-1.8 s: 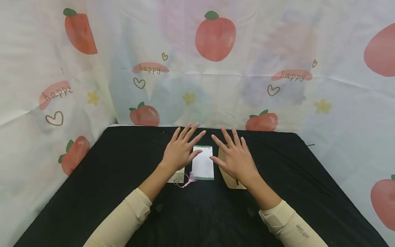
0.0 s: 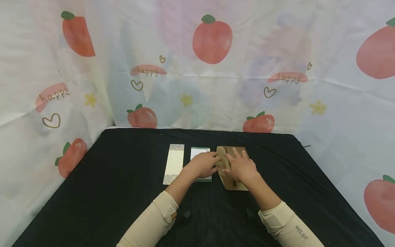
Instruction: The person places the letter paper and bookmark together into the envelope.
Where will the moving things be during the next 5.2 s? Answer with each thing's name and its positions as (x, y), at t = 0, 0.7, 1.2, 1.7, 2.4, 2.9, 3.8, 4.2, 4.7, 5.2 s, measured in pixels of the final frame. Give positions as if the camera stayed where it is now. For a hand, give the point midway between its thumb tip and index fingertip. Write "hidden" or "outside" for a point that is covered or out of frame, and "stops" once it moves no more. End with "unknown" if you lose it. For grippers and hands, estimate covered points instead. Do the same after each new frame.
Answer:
left hand: (227, 164) (230, 171) (230, 174) (229, 176) (228, 175) (227, 175) stops
right hand: (231, 162) (233, 168) stops

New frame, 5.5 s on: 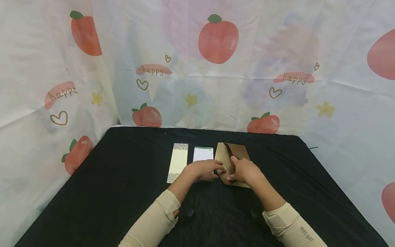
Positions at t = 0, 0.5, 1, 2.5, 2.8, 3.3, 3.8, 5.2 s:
left hand: (228, 174) (228, 173) (228, 172) (222, 164) (219, 163) (215, 161) (212, 159) (210, 157)

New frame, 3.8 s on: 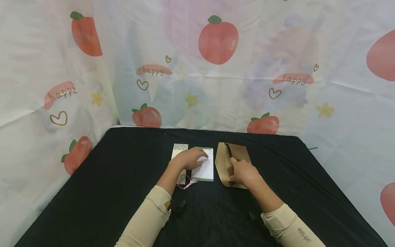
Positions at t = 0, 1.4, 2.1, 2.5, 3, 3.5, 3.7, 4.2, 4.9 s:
white letter paper with green border: (203, 165) (203, 164) (204, 163) (205, 163) (205, 161) (203, 160) (203, 159) (208, 159) (210, 158)

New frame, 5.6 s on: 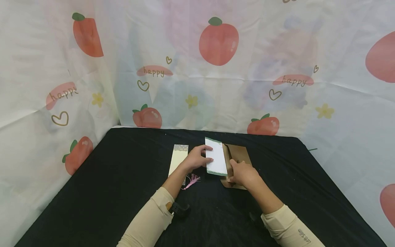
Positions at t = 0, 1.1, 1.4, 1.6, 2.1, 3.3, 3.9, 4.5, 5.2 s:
white letter paper with green border: (215, 157) (216, 159) (216, 159) (218, 160) (219, 161) (221, 163) stops

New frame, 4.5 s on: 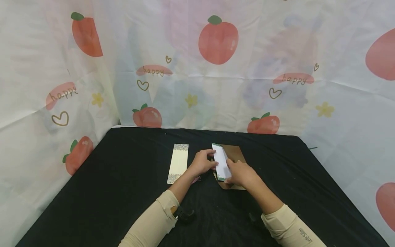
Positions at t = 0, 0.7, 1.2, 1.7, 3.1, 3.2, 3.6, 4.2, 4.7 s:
left hand: (224, 157) (225, 159) (225, 159) (226, 159) (228, 161) (228, 161) (229, 161) stops

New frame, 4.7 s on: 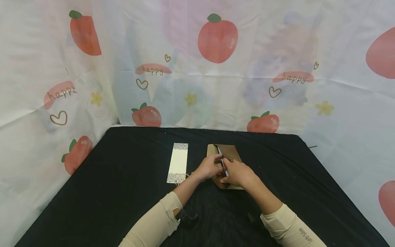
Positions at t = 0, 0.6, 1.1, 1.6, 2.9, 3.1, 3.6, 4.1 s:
left hand: (231, 161) (233, 164) (230, 162) (222, 158) (207, 152) (204, 151) (197, 150) (192, 152)

